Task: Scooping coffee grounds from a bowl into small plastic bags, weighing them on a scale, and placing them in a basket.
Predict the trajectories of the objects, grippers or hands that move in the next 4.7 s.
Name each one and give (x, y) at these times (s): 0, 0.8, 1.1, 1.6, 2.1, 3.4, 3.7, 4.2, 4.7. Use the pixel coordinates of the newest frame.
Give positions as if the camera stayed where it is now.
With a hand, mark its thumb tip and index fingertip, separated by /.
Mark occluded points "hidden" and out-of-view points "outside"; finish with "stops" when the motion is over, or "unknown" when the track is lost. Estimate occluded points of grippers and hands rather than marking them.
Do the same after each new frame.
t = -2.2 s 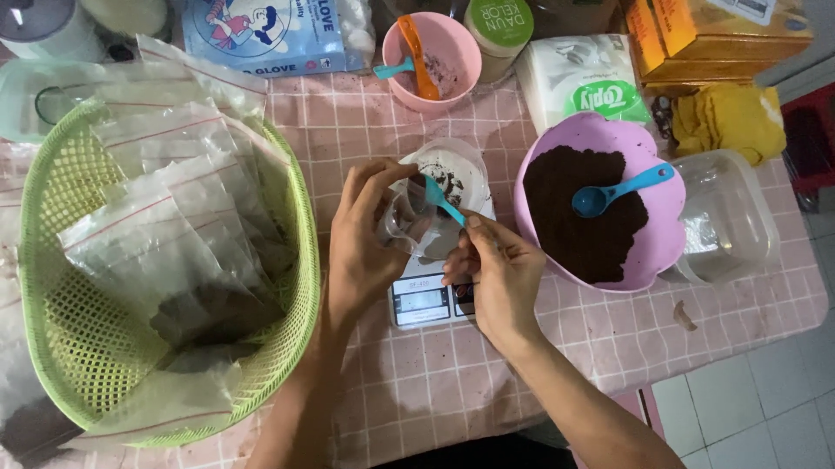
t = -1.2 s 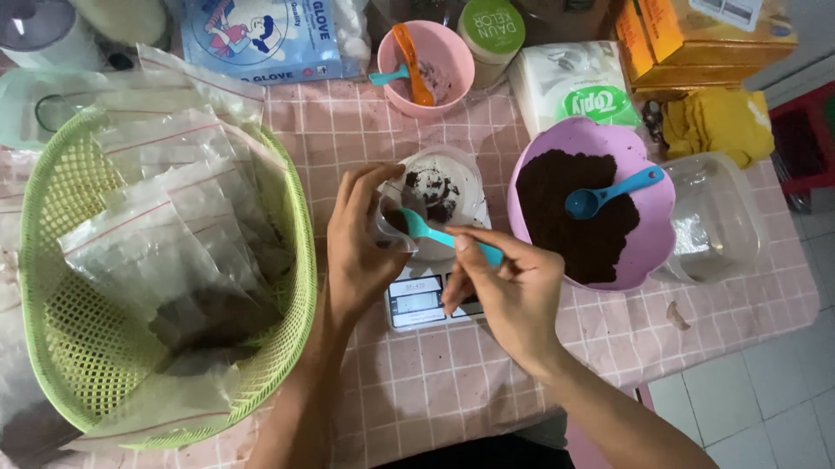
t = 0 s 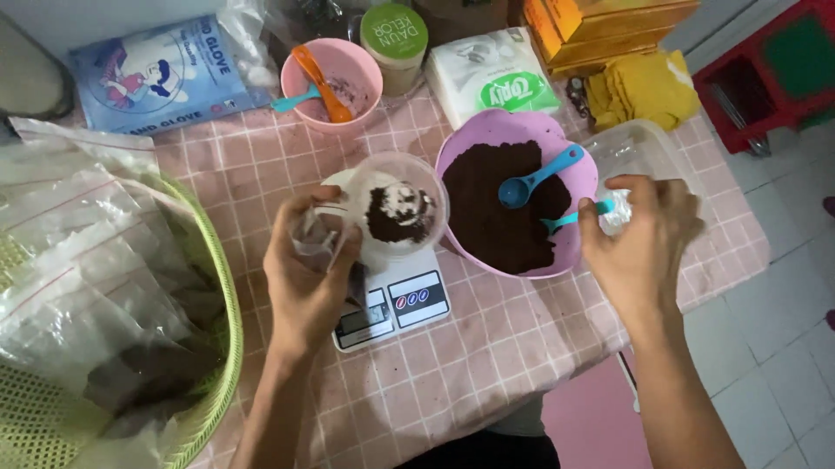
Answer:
clear plastic cup: (398, 205) (528, 188) (521, 170) (520, 167) (525, 168) (557, 204) (540, 202) (491, 182) (373, 220)
small zip bag of coffee: (329, 250) (458, 221) (457, 214) (454, 215) (452, 213) (511, 229) (504, 225) (403, 243) (316, 288)
left hand: (357, 225)/(337, 199) (486, 198)/(476, 164) (487, 187)/(476, 156) (482, 184)/(468, 150) (476, 183)/(466, 154) (552, 253)/(505, 137) (545, 251)/(497, 133) (435, 243)/(405, 176) (303, 230)/(330, 231)
right hand: (587, 206)/(605, 190) (577, 221)/(601, 136) (579, 219)/(612, 124) (576, 219)/(610, 122) (540, 240)/(590, 118) (577, 257)/(534, 153) (553, 253)/(513, 154) (455, 243)/(495, 125) (350, 291)/(359, 180)

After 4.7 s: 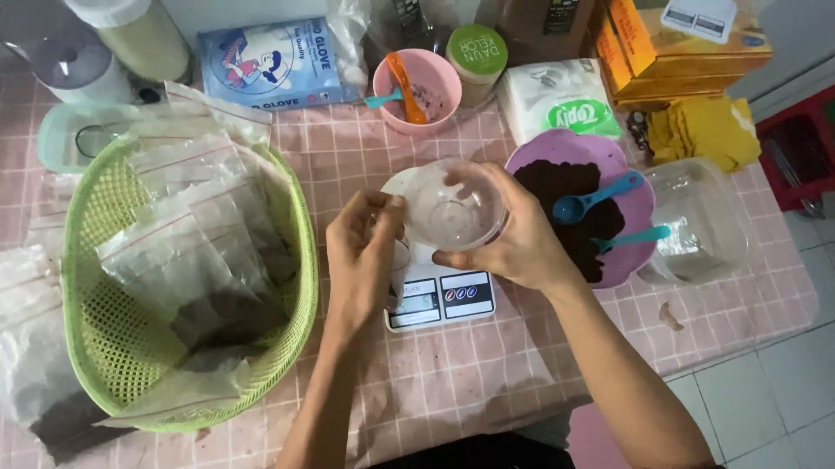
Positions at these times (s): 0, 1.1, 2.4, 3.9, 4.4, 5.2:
clear plastic cup: (455, 207) (424, 210) stops
small zip bag of coffee: (395, 261) (394, 258) (363, 273) hidden hidden (134, 365)
left hand: (395, 206)/(413, 212) (377, 246)/(380, 206) (401, 249)/(394, 252) unknown
right hand: (429, 265)/(449, 170) (428, 298)/(443, 234) (420, 254)/(440, 208) (354, 276)/(345, 256) (486, 282)/(480, 272) (196, 366)/(194, 350)

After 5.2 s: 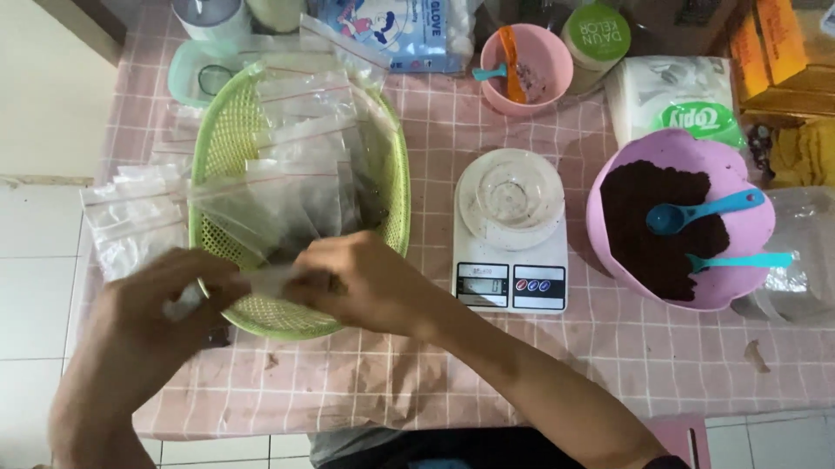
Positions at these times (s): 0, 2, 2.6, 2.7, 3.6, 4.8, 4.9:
small zip bag of coffee: (261, 284) hidden (211, 381) (211, 381) (211, 381) (220, 401) (254, 327)
bunch of filled zip bags: (141, 228) hidden (287, 248) (289, 241) (309, 183) stops
stack of filled zip bags: (298, 195) (318, 184) (315, 149) (316, 141) (309, 128) stops
right hand: (287, 300)/(284, 286) (330, 150)/(344, 149) (372, 158)/(356, 127) (384, 135)/(380, 107) (391, 169)/(392, 151) (286, 391)/(251, 282) (294, 347)/(267, 280)

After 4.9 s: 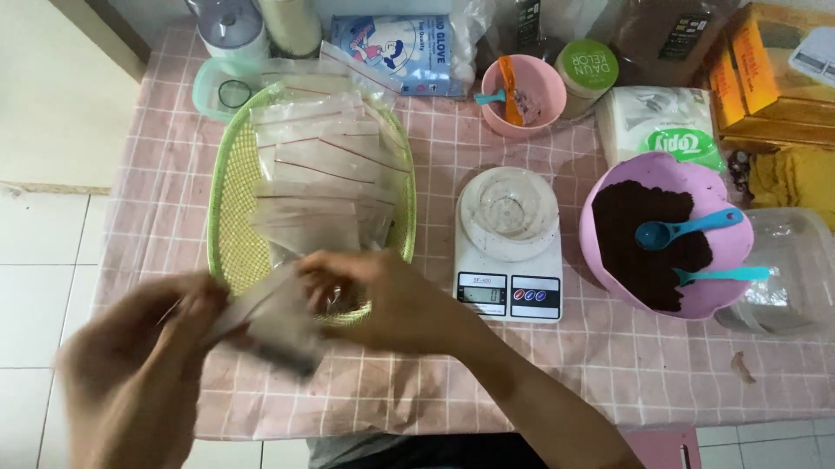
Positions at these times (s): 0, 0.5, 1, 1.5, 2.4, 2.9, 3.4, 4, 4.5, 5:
blue measuring scoop: (686, 227) (686, 227) (686, 227) (678, 228) (647, 229) (667, 226) (689, 224) (684, 206) (540, 199) (680, 187)
small zip bag of coffee: (274, 326) (321, 249) (297, 236) stops
left hand: (216, 292)/(217, 285) (308, 243)/(282, 214) (514, 327)/(498, 257) (516, 182)/(515, 154) (467, 169)/(480, 158) (460, 170)/(478, 156) (468, 168)/(483, 162) stops
right hand: (312, 343)/(288, 281) (352, 247)/(367, 214) (607, 238)/(612, 231) (700, 234)/(708, 209) (638, 236)/(641, 234) (661, 220)/(659, 231) (693, 217)/(690, 231) (693, 205)/(703, 220) (535, 212)/(548, 206) (688, 182)/(688, 188)

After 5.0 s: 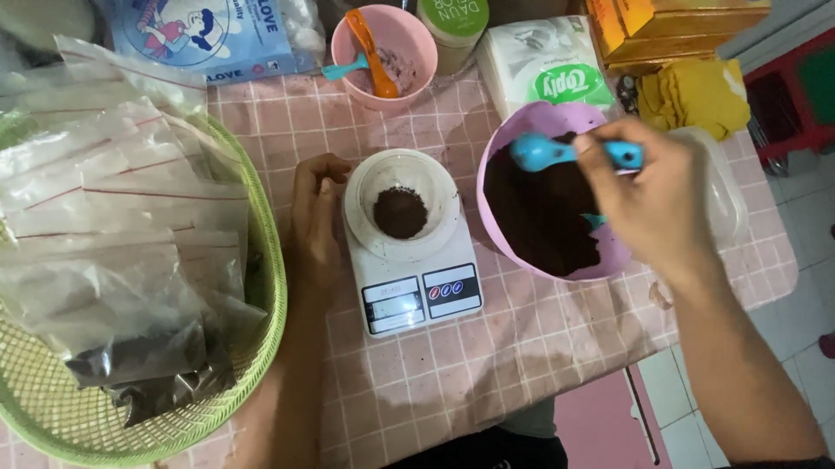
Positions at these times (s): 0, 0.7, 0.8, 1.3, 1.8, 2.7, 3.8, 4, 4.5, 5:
blue measuring scoop: (570, 154) (554, 191) (559, 186) (590, 174) (588, 171) (448, 192) (564, 207) (560, 209) (576, 184) (438, 206)
right hand: (577, 146)/(580, 149) (559, 178)/(558, 203) (564, 174)/(564, 197) (598, 159)/(617, 180) (599, 158)/(609, 174) (450, 202)/(447, 192) (567, 198)/(565, 204) (561, 200)/(553, 212) (590, 175)/(583, 191) (439, 215)/(434, 205)

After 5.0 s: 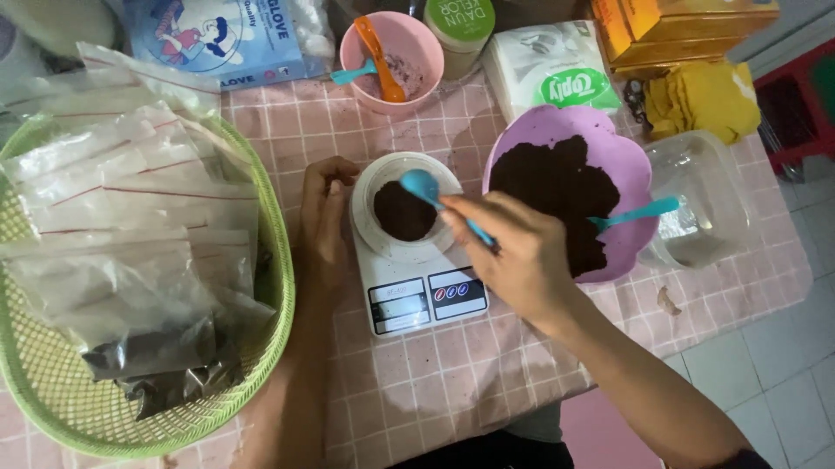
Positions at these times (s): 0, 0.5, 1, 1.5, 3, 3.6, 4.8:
blue measuring scoop: (444, 205) (561, 177) (580, 201) (565, 209) (574, 179) (623, 214) (617, 189)
left hand: (334, 187)/(355, 169) (337, 187)/(356, 169) (340, 184)/(356, 170) (338, 184)/(355, 170) (339, 185)/(357, 171) (343, 188)/(357, 170) (391, 207)/(396, 182)
right hand: (445, 214)/(441, 204) (570, 170)/(558, 174) (585, 188)/(577, 199) (570, 198)/(563, 215) (582, 176)/(573, 171) (623, 202)/(616, 210) (720, 189)/(735, 176)

